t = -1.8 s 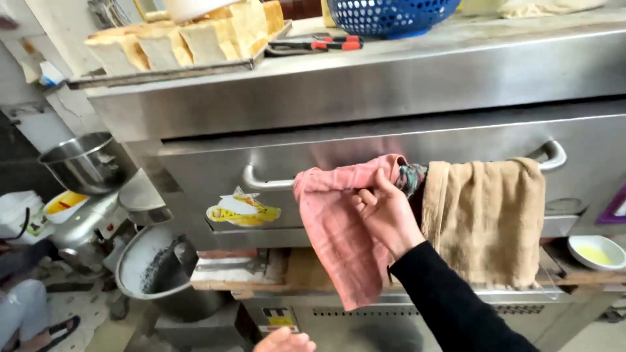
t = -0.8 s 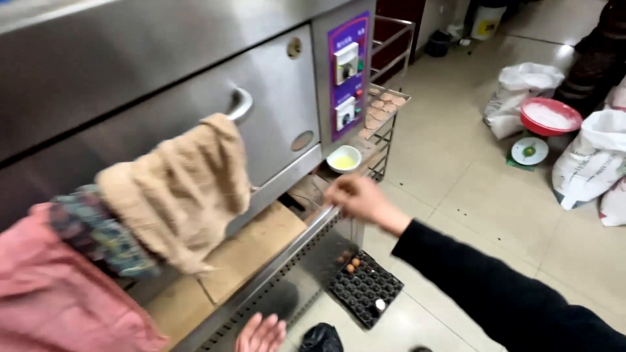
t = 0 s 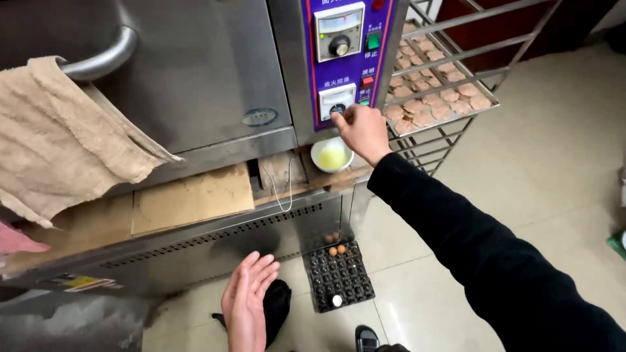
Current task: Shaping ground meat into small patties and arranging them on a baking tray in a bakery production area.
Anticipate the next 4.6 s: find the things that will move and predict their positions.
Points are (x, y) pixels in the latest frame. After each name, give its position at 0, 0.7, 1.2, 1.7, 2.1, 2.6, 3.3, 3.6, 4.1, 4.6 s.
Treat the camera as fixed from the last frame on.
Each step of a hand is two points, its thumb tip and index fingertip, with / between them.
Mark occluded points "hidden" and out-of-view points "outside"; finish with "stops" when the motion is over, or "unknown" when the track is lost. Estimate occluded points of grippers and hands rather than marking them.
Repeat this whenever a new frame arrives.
left hand: (245, 270)/(258, 255) (254, 258)/(267, 243) (249, 260)/(263, 246) (256, 252)/(269, 240) (256, 248)/(269, 236) (259, 253)/(271, 241) (253, 265)/(266, 250) (253, 263)/(266, 249) (253, 260)/(266, 247) (254, 255)/(268, 242)
right hand: (333, 114)/(345, 125) (334, 112)/(347, 129) (344, 105)/(349, 126) (337, 45)/(350, 75) (335, 46)/(347, 71) (349, 113)/(356, 129) (335, 111)/(345, 124) (336, 111)/(346, 127) (335, 113)/(347, 126) (365, 108)/(373, 132)

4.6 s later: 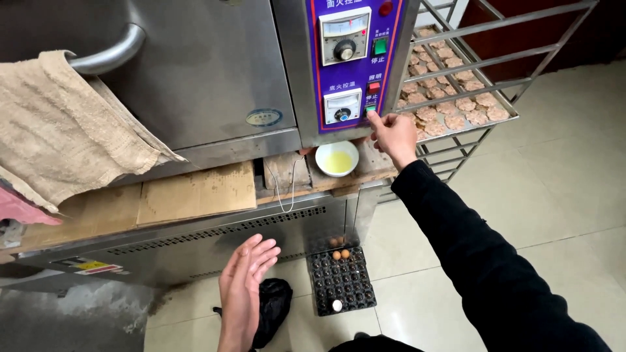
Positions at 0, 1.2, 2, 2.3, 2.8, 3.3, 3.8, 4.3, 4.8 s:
left hand: (246, 249)/(262, 237) (320, 261)/(335, 254) (317, 345)/(332, 329) outside outside unknown
right hand: (369, 110)/(377, 135) (440, 205)/(436, 215) (417, 294)/(409, 303) outside/(515, 345) outside unknown

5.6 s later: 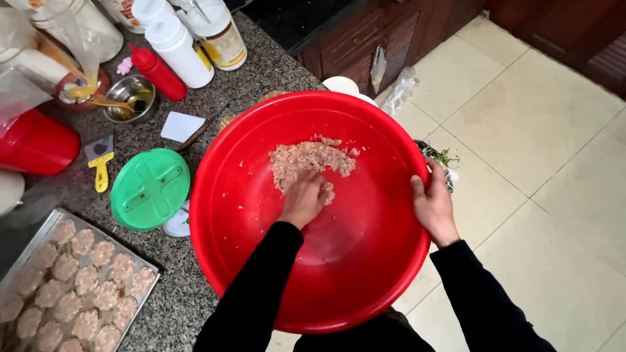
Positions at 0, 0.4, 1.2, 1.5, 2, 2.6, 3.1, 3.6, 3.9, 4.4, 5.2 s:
large red plastic basin: (311, 210) (312, 212) (314, 209) (317, 210) (331, 197) (333, 187) (324, 203) (322, 207) (331, 200) (333, 197) (333, 191)
small portion of ground meat: (327, 192) (308, 197) (310, 203) (311, 203) (151, 185) (156, 191) (155, 199) (155, 199) (155, 199) (158, 196) (162, 192)
left hand: (325, 192)/(325, 185) (311, 198)/(303, 200) (312, 210)/(308, 202) (310, 217)/(312, 215) (151, 191)/(143, 186) (131, 191)/(135, 182) (282, 202)/(283, 194) (277, 211)/(280, 210) (249, 193)/(253, 196) (187, 222)/(162, 197) (158, 199)/(158, 197)
right hand: (413, 176)/(420, 157) (412, 178)/(420, 158) (410, 178)/(419, 160) (415, 177)/(424, 160) (419, 170)/(426, 154) (420, 163)/(425, 147) (415, 177)/(426, 158) stops

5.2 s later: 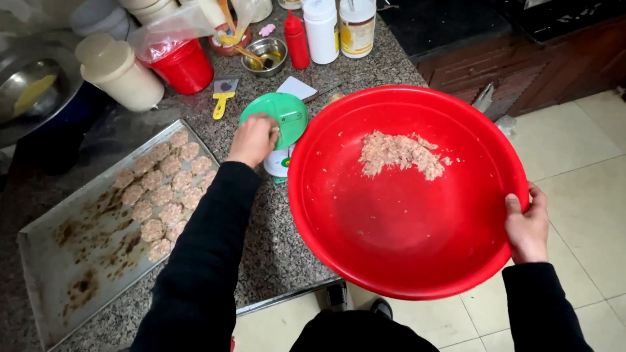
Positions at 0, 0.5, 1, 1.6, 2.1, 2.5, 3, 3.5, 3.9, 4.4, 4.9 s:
large red plastic basin: (409, 192) (414, 188) (410, 190) (423, 191) (391, 196) stops
metal baking tray with patties: (117, 230) (117, 230) (117, 230) (117, 230) (117, 230) (117, 230) (135, 233) (113, 243) (137, 241) (148, 239) (166, 240)
small portion of ground meat: (273, 132) (271, 132) (272, 136) (236, 236) (190, 252) (160, 253) (130, 250) (133, 260) (130, 238) (129, 204) (136, 211)
left hand: (275, 132)/(275, 131) (260, 119)/(263, 112) (276, 139)/(274, 139) (222, 225)/(225, 224) (165, 254)/(178, 249) (130, 240)/(142, 246) (100, 240)/(108, 241) (104, 241)/(109, 260) (101, 227)/(109, 231) (113, 194)/(108, 201) (106, 193)/(114, 205)
right hand: (512, 196)/(523, 185) (515, 195)/(526, 184) (515, 196)/(528, 185) (523, 197)/(536, 187) unknown

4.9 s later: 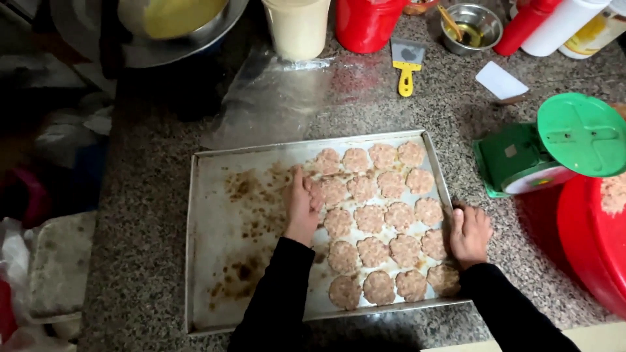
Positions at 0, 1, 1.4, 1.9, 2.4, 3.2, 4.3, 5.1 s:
small portion of ground meat: (312, 193) (278, 188) (295, 158) stops
left hand: (294, 167)/(308, 186) (265, 166)/(277, 183) (305, 155)/(299, 141) (310, 175)/(303, 152) (315, 172)/(307, 150) (297, 159)/(295, 143) (303, 184)/(300, 159) (307, 186)/(302, 159)

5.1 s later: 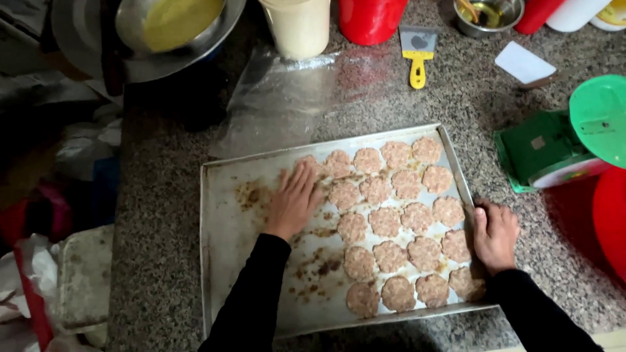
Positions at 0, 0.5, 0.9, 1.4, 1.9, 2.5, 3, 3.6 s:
large red plastic basin: (611, 225) (611, 225) (611, 225) (611, 225) outside outside stops
left hand: (321, 196)/(314, 168) (298, 172)/(291, 152) (316, 187)/(314, 171) outside outside outside outside outside
right hand: (480, 214)/(478, 203) (479, 213)/(476, 202) (482, 203)/(482, 200) outside outside outside outside outside

